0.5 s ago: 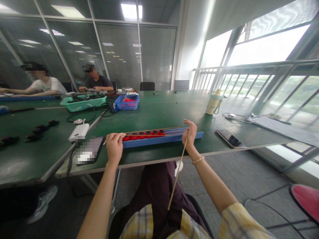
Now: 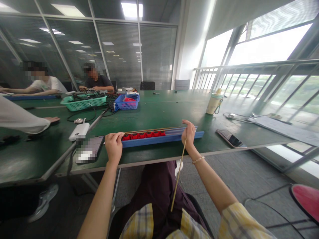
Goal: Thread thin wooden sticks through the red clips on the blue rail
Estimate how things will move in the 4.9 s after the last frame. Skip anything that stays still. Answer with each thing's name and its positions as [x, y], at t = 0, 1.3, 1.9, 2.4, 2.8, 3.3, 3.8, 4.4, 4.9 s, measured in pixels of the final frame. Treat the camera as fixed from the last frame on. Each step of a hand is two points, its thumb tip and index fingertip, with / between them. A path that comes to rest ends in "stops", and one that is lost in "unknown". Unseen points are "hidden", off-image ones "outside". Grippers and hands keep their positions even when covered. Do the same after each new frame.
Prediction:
thin wooden stick: [179, 171] [177, 110] [152, 129] stops
right hand: [186, 128]/[182, 123] [189, 126]/[185, 121] [179, 129]/[173, 128] [177, 129]/[171, 128] [176, 129]/[172, 128] [174, 129]/[172, 129] [183, 125]/[181, 123] [182, 125]/[181, 129] [180, 126]/[180, 129]

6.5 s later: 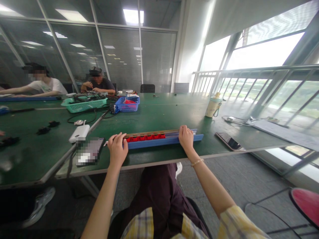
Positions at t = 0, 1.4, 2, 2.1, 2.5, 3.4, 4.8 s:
thin wooden stick: [152, 131] [154, 129] [155, 130] [156, 130] [158, 129] [161, 128] [161, 131]

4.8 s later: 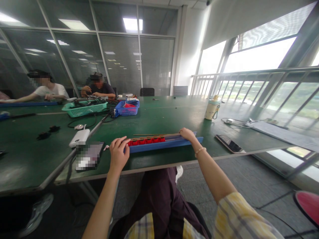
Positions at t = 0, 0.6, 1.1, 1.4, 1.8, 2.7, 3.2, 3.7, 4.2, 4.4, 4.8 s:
right hand: [180, 133]/[179, 134] [182, 131]/[178, 133] [177, 130]/[176, 134] [177, 132]/[176, 135] [177, 134]/[177, 136] [181, 125]/[181, 131] [187, 123]/[185, 129] unknown

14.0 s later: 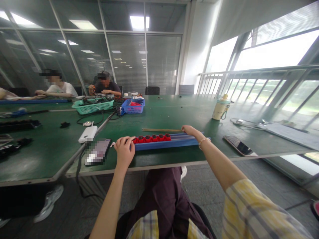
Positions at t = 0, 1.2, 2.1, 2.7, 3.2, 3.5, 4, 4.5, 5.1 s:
thin wooden stick: [166, 129] [167, 117] [159, 130] [160, 131] [160, 132] [160, 132] [161, 131] [161, 130] [165, 124]
thin wooden stick: [165, 131] [167, 119] [160, 132] [160, 133] [160, 133] [160, 133] [161, 133] [162, 133] [164, 128]
left hand: [132, 142]/[135, 138] [130, 143]/[129, 134] [130, 143]/[131, 139] [130, 142]/[131, 139] [132, 143]/[134, 136] [134, 145]/[138, 138] stops
right hand: [184, 131]/[182, 130] [189, 125]/[186, 123] [187, 134]/[183, 134] [186, 134]/[182, 134] [186, 134]/[182, 134] [186, 134]/[182, 134] [187, 134]/[182, 134] [187, 133]/[183, 134] [190, 133]/[187, 133]

